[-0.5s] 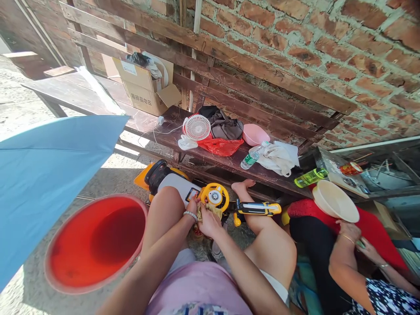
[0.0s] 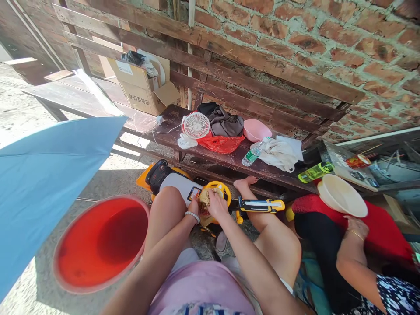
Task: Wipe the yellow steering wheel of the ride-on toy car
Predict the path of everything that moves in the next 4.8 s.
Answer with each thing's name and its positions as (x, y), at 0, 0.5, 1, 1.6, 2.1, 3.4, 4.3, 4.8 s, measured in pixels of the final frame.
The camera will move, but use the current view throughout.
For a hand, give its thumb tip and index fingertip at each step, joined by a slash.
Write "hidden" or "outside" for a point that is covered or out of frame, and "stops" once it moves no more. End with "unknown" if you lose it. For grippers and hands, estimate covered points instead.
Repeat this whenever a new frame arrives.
yellow patterned cleaning cloth: (207, 198) (206, 200) (245, 200) (246, 203) (250, 203) (243, 222) (247, 205) (259, 209)
right hand: (210, 205)/(209, 193) (209, 210)/(207, 195) (248, 206)/(250, 187) (252, 206)/(248, 196) (254, 210)/(253, 199) (250, 220)/(247, 211) (250, 211)/(245, 200) (266, 203)/(261, 198)

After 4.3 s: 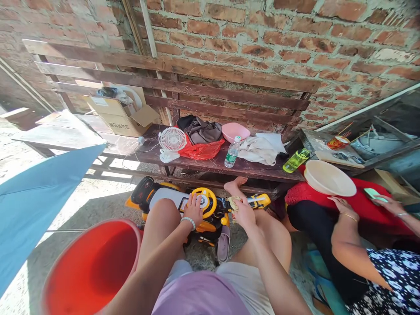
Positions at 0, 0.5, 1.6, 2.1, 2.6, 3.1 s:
yellow patterned cleaning cloth: (234, 206) (246, 208) (244, 210) (244, 208) (243, 210) (239, 211)
left hand: (204, 210)/(201, 197) (203, 223)/(201, 207) (210, 235)/(206, 211) (209, 236)/(206, 212) (204, 231)/(205, 212) (201, 212)/(204, 199)
right hand: (237, 212)/(232, 202) (251, 200)/(248, 196) (246, 204)/(244, 197) (246, 205)/(244, 198) (246, 201)/(243, 197) (243, 202)/(242, 200)

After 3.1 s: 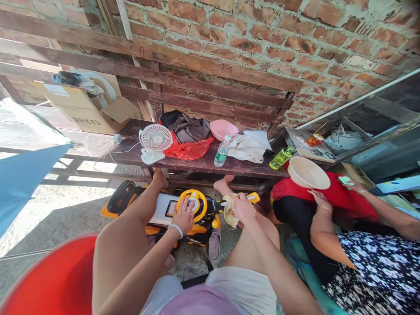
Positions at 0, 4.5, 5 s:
yellow patterned cleaning cloth: (230, 212) hidden (253, 203)

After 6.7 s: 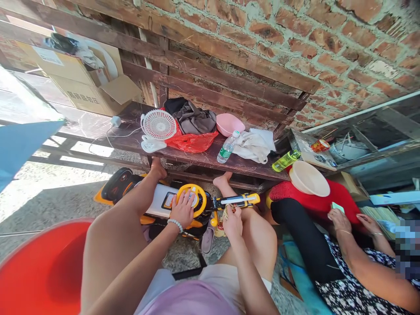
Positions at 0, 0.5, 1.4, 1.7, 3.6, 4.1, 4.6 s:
yellow patterned cleaning cloth: (226, 215) (233, 212) (207, 246) hidden hidden hidden (194, 234)
right hand: (227, 217)/(228, 205) (236, 210)/(241, 202) (210, 241)/(206, 234) (198, 224)/(194, 216) unknown

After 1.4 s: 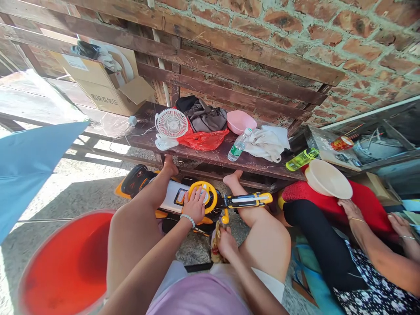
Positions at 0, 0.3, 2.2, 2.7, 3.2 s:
yellow patterned cleaning cloth: (217, 242) hidden hidden hidden (205, 230)
right hand: (220, 238)/(217, 231) (209, 221)/(205, 213) unknown

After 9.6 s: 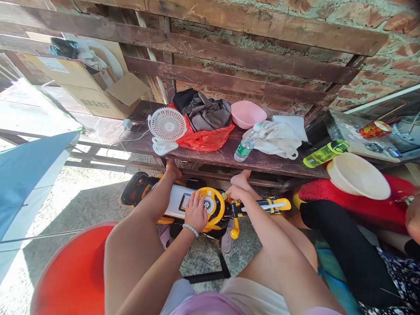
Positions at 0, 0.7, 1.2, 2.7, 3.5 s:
yellow patterned cleaning cloth: (227, 197) (237, 196) (263, 193) (247, 204) (238, 197)
right hand: (222, 184)/(225, 182) (243, 202)/(241, 200) (261, 198)/(262, 194) (247, 204)/(248, 197) (238, 203)/(238, 197)

